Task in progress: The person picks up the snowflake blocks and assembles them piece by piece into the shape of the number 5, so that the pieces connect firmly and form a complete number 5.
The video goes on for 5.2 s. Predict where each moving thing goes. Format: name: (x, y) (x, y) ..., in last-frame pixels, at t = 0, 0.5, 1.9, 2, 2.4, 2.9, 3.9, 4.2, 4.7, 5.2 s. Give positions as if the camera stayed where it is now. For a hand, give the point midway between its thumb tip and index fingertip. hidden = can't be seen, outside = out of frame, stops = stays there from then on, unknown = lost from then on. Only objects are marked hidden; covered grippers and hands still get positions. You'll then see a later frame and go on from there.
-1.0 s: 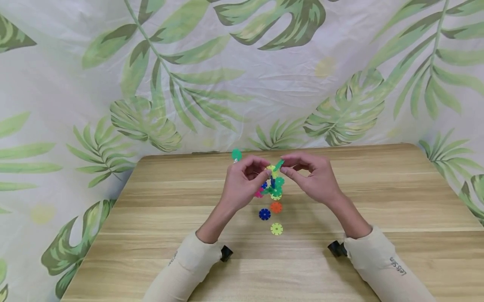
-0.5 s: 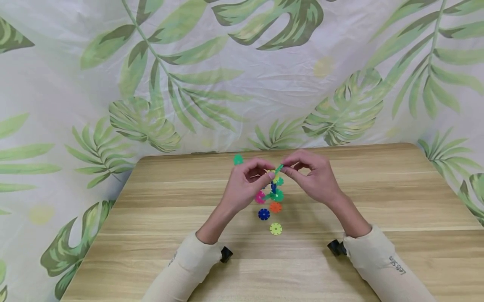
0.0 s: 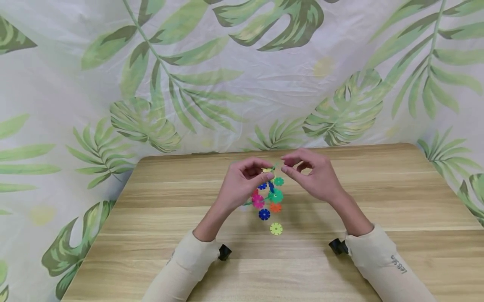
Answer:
multicolored snowflake block chain: (270, 194) (267, 192) (259, 195) (259, 195) (261, 196) (262, 196) (262, 193) (261, 194) (261, 194) (265, 194)
orange snowflake block: (276, 208) (276, 208) (277, 208) (280, 208) (283, 193) (290, 166) (282, 167) (281, 170) (280, 168) (281, 164)
right hand: (273, 166) (268, 194) (266, 208) (267, 208) (274, 192) (281, 165) (273, 166) (273, 168) (271, 167) (273, 162)

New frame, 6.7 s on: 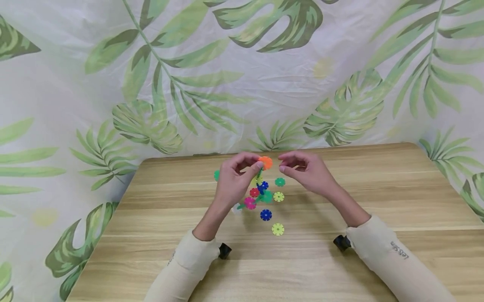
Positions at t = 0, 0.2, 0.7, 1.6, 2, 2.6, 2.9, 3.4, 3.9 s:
multicolored snowflake block chain: (261, 195) (257, 194) (246, 192) (243, 194) (245, 195) (251, 198) (254, 199) (257, 202) (257, 206)
orange snowflake block: (265, 163) (263, 163) (255, 160) (252, 162) (254, 164) (260, 167) (262, 168) (265, 169) (266, 170)
yellow snowflake block: (278, 196) (278, 196) (278, 196) (281, 196) (281, 184) (286, 167) (281, 168) stops
left hand: (254, 162) (251, 161) (244, 159) (242, 161) (244, 162) (249, 166) (251, 166) (254, 168) (255, 169)
right hand: (270, 164) (269, 169) (267, 187) (270, 194) (271, 183) (275, 166) (271, 167) (269, 166) (270, 171)

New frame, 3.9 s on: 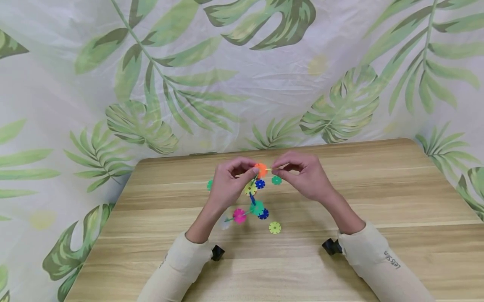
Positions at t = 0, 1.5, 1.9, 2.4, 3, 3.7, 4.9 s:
multicolored snowflake block chain: (253, 206) (261, 206) (257, 203) (242, 197) (235, 196) (234, 196) (240, 200)
orange snowflake block: (261, 169) (261, 171) (255, 167) (239, 162) (233, 163) (233, 164) (243, 172)
yellow snowflake block: (271, 169) (271, 169) (267, 166) (249, 160) (244, 161) (243, 163) (254, 172)
red snowflake block: (251, 191) (251, 191) (251, 191) (251, 191) (251, 191) (256, 195) (267, 166)
left hand: (250, 168) (256, 170) (253, 170) (237, 164) (231, 164) (231, 166) (240, 174)
right hand: (265, 170) (266, 167) (265, 166) (256, 173) (242, 188) (244, 193) (258, 165)

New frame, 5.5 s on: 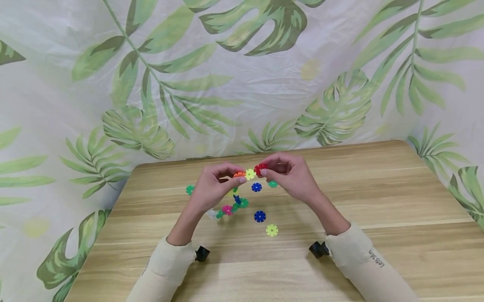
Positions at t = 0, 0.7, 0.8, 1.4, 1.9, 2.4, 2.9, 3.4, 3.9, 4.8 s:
multicolored snowflake block chain: (238, 203) (241, 204) (242, 204) (246, 201) (248, 198) (246, 201) (243, 201) (239, 201) stops
red snowflake block: (260, 169) (259, 170) (258, 170) (257, 169) (255, 170) (253, 172) (248, 169) (244, 169) stops
left hand: (237, 177) (239, 176) (239, 176) (239, 176) (239, 173) (239, 171) (234, 168) (232, 168) stops
right hand: (252, 170) (250, 170) (250, 170) (250, 168) (248, 170) (247, 170) (250, 166) (260, 161) (262, 173) (263, 182)

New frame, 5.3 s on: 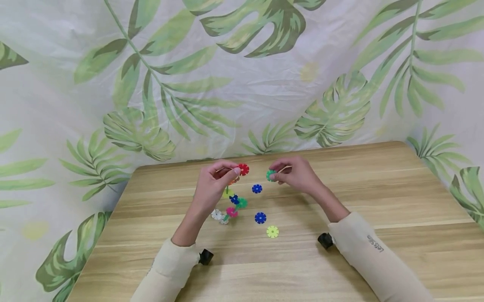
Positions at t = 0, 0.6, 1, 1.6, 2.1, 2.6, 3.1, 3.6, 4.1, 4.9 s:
multicolored snowflake block chain: (237, 203) (243, 202) (245, 203) (248, 205) (247, 202) (246, 202) (247, 200) (247, 201) (249, 203) (243, 206)
orange snowflake block: (234, 180) (236, 180) (238, 182) (240, 185) (242, 183) hidden hidden hidden hidden (230, 188)
green snowflake block: (271, 175) (267, 170) (262, 173) (263, 173) (263, 172) (263, 172) (263, 175) (261, 174) (258, 172) (250, 170)
left hand: (231, 169) (233, 169) (236, 169) (238, 171) (239, 172) (240, 173) (241, 175) (242, 175) (240, 172) (235, 171)
right hand: (261, 174) (258, 169) (253, 171) stops

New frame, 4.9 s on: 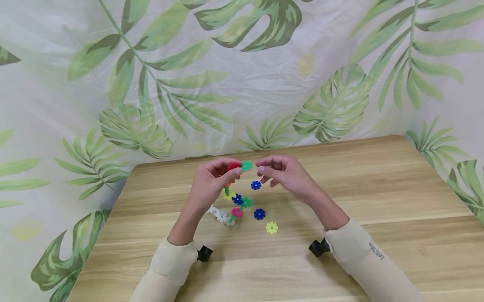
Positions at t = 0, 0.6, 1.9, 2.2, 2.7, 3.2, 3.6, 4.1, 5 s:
multicolored snowflake block chain: (241, 202) (237, 204) (229, 201) (231, 199) (234, 200) (238, 201) (242, 203) stops
blue snowflake block: (256, 185) (256, 185) (259, 184) (257, 179) (267, 165) stops
right hand: (249, 167) (249, 170) (248, 184) (247, 180) (256, 164) stops

